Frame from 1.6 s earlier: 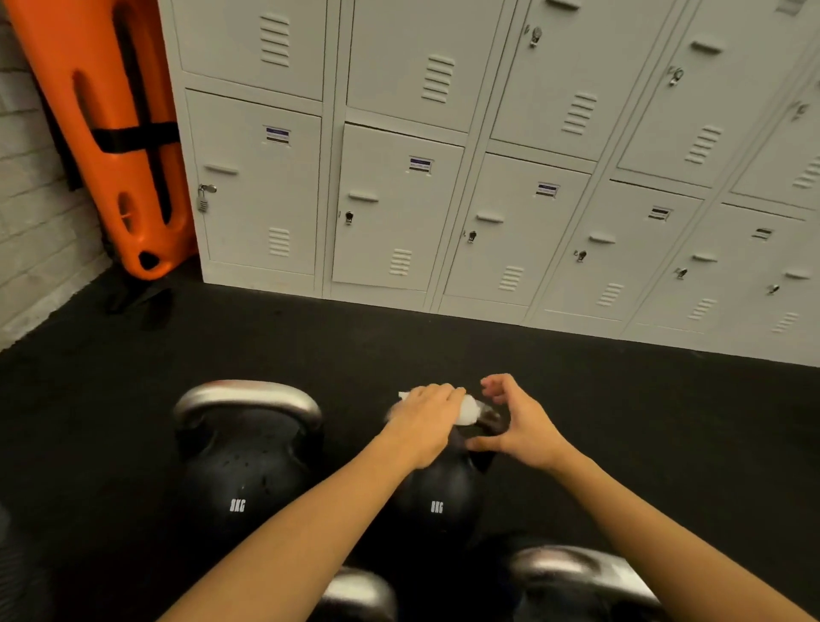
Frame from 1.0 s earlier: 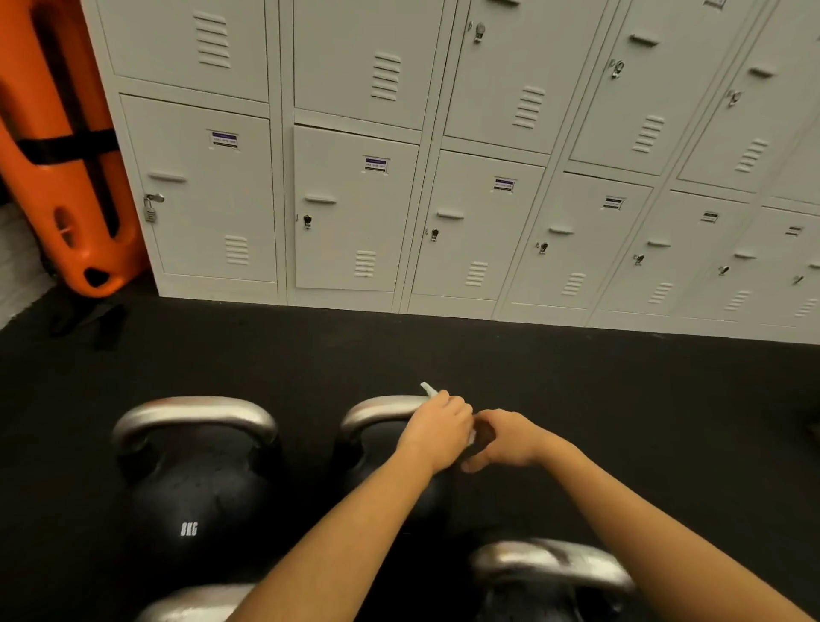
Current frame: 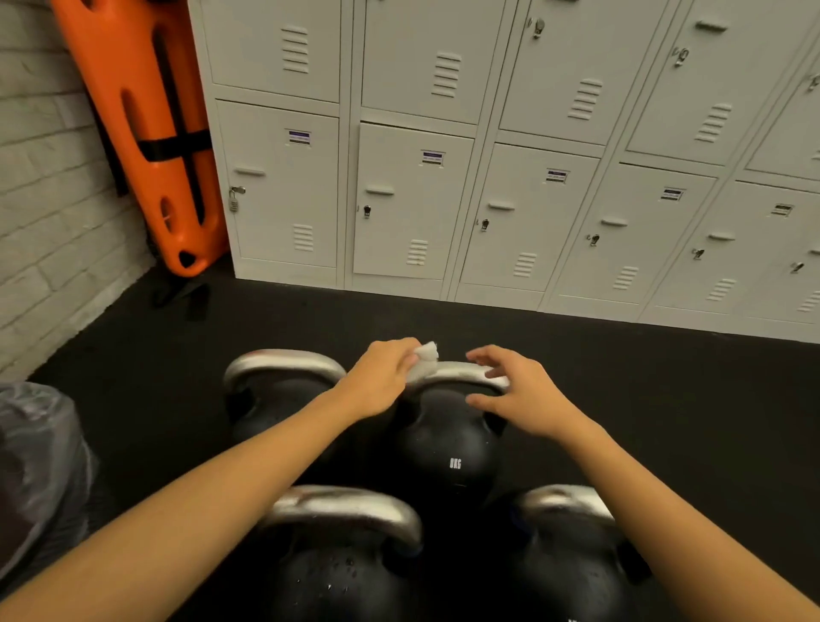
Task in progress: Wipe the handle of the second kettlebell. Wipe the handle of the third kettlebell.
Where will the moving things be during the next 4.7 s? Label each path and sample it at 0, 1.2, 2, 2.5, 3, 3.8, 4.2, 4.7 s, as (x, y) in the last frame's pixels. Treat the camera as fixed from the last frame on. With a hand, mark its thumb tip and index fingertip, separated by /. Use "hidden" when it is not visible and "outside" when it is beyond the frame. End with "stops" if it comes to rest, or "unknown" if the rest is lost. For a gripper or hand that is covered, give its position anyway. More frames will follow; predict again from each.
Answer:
white wet wipe: (424, 355) (260, 543) (272, 531) (261, 524) (318, 482) (287, 513) (252, 515) (315, 473)
left hand: (413, 355)/(419, 367) (249, 503)/(283, 491) (259, 503)/(296, 500) (252, 505)/(286, 502) (256, 509)/(292, 500) (250, 505)/(287, 497) (232, 511)/(256, 481) (262, 530)/(279, 510)
right hand: (466, 398)/(465, 356) (277, 553)/(229, 532) (280, 550)/(248, 513) (265, 553)/(246, 519) (286, 552)/(249, 531) (292, 532)/(275, 490) (278, 542)/(263, 506) (255, 520)/(258, 507)

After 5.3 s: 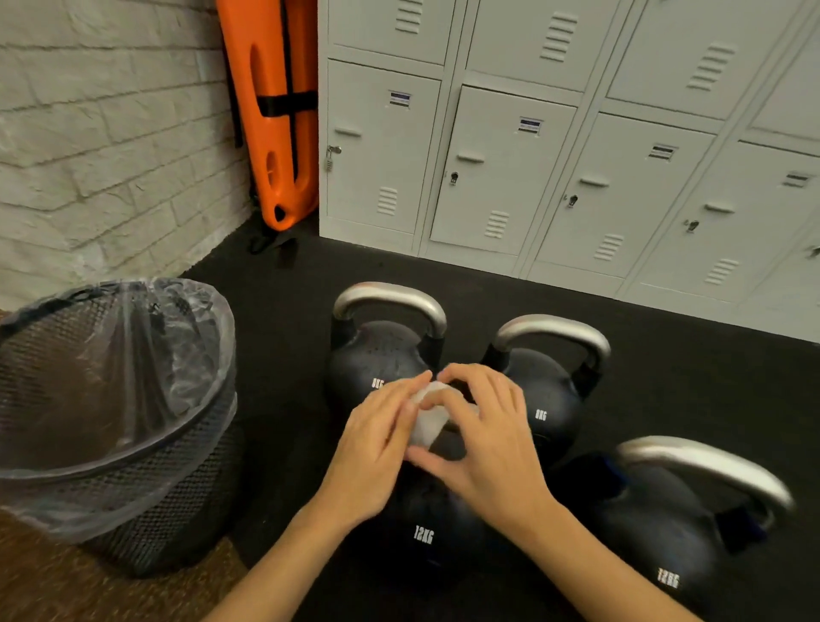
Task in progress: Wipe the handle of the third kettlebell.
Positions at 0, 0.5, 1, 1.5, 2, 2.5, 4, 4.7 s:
white wet wipe: (430, 413) (475, 413) (453, 410) (443, 406) (474, 419) (445, 410) (465, 413) (488, 414)
left hand: (418, 401)/(438, 374) (467, 450)/(488, 407) (444, 453)/(494, 400) (420, 450)/(484, 393) (449, 465)/(515, 416) (430, 455)/(490, 404) (478, 455)/(509, 418) (502, 461)/(508, 451)
right hand: (408, 444)/(425, 405) (477, 494)/(505, 442) (487, 473)/(500, 436) (489, 476)/(505, 432) (490, 476)/(508, 432) (490, 476)/(508, 432) (491, 475)/(492, 457) (488, 480)/(494, 445)

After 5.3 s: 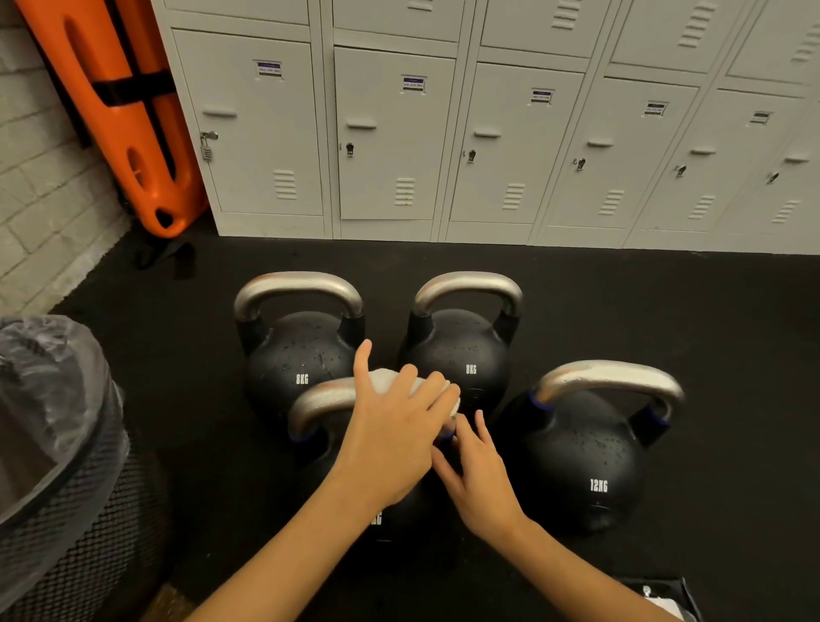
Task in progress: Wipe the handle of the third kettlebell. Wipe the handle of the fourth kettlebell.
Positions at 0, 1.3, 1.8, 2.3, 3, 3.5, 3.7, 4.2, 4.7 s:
white wet wipe: (398, 386) (399, 387) (330, 391) (412, 358) (642, 267) (682, 350) (673, 355) (588, 398) (582, 391)
left hand: (422, 433)/(440, 394) (410, 435)/(442, 391) (348, 402)/(369, 369) (408, 357)/(432, 343) (620, 240)/(634, 233) (535, 316)/(558, 311) (534, 353)/(558, 355) (532, 376)/(557, 381) (531, 377)/(554, 386)
right hand: (429, 441)/(424, 421) (423, 440)/(425, 419) (422, 441)/(425, 421) (455, 397)/(472, 357) (623, 303)/(613, 284) (682, 333)/(690, 340) (669, 351)/(670, 318) (602, 425)/(569, 381) (605, 409)/(567, 368)

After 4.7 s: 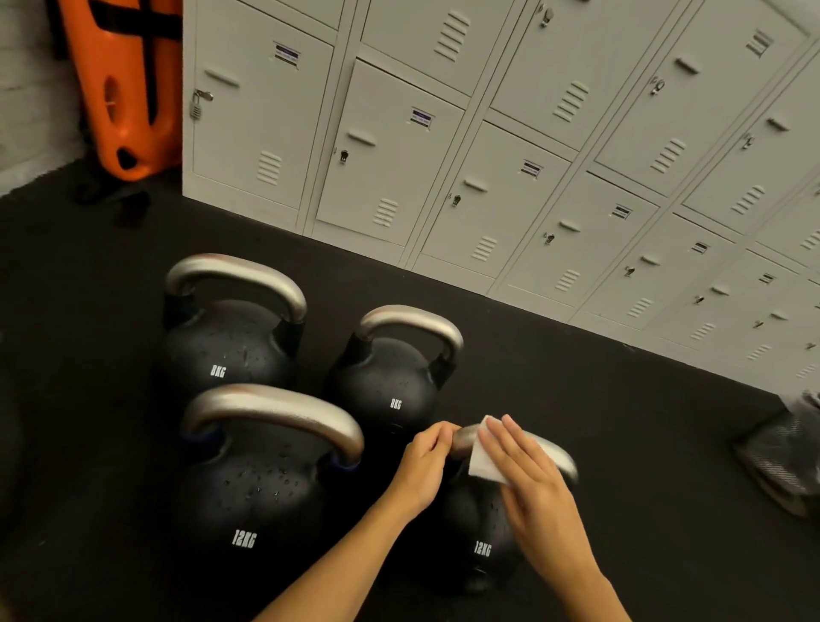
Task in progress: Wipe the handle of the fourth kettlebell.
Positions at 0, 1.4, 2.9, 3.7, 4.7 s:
white wet wipe: (489, 453) (499, 438) (486, 436) (516, 450) (482, 456)
left hand: (448, 427)/(467, 440) (442, 438)/(460, 429) (447, 444)/(459, 425) (446, 444)/(457, 426) (450, 451)/(468, 441)
right hand: (505, 476)/(481, 427) (509, 452)/(495, 416) (476, 454)/(468, 416) (502, 470)/(504, 425) (465, 477)/(468, 434)

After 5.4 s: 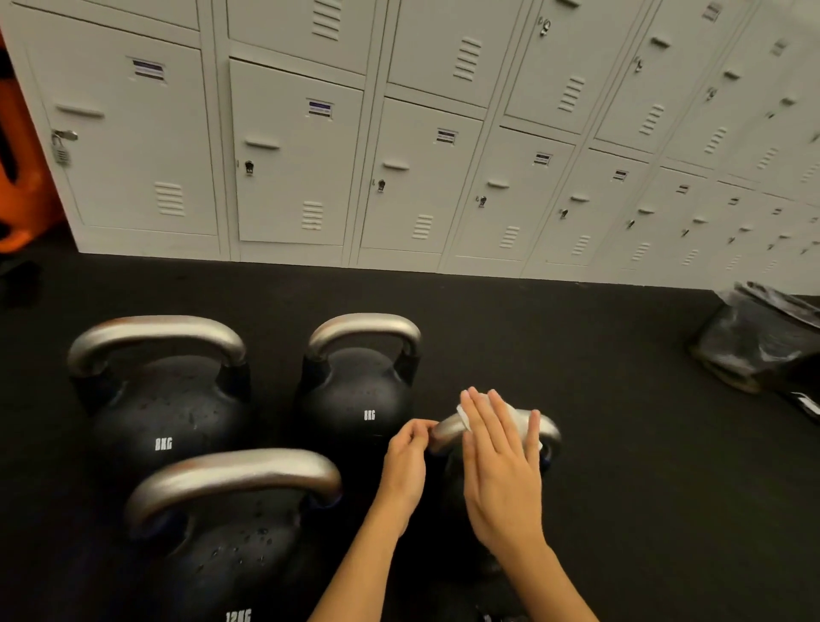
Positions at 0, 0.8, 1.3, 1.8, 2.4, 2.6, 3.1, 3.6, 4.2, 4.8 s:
white wet wipe: (500, 423) (524, 435) (514, 434) (527, 433) (523, 423) (554, 434) (549, 429) (540, 427) (549, 429) (521, 424)
left hand: (425, 424)/(446, 429) (523, 442)/(540, 379) (486, 464)/(518, 407) (513, 479)/(547, 417) (523, 456)/(544, 395) (560, 461)/(589, 408) (559, 447)/(564, 409) (558, 447)/(567, 399) (555, 444)/(572, 393) (539, 447)/(531, 412)
right hand: (475, 431)/(466, 397) (497, 462)/(509, 406) (530, 464)/(560, 419) (532, 448)/(538, 426) (532, 445)/(536, 427) (532, 448)/(530, 434) (527, 453)/(533, 449) (522, 454)/(530, 452) (523, 456)/(531, 455) (524, 450)/(533, 445)

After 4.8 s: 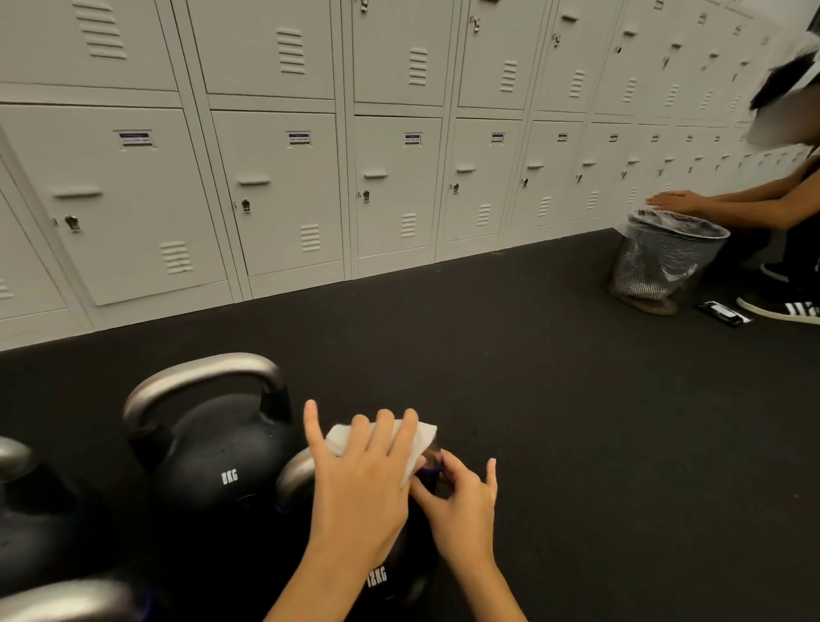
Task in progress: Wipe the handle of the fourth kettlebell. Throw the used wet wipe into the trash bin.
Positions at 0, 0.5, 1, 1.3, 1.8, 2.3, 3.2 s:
white wet wipe: (383, 441) (412, 433) (406, 441) (351, 458) (180, 383) (19, 308) outside
left hand: (403, 464)/(395, 423) (446, 434)/(419, 436) (390, 497)/(440, 442) (345, 520)/(394, 444) (181, 310)/(194, 336) outside unknown
right hand: (404, 466)/(415, 456) (421, 467)/(417, 464) (407, 476)/(412, 459) (402, 492)/(409, 458) (168, 380)/(185, 341) (54, 302)/(46, 269) outside

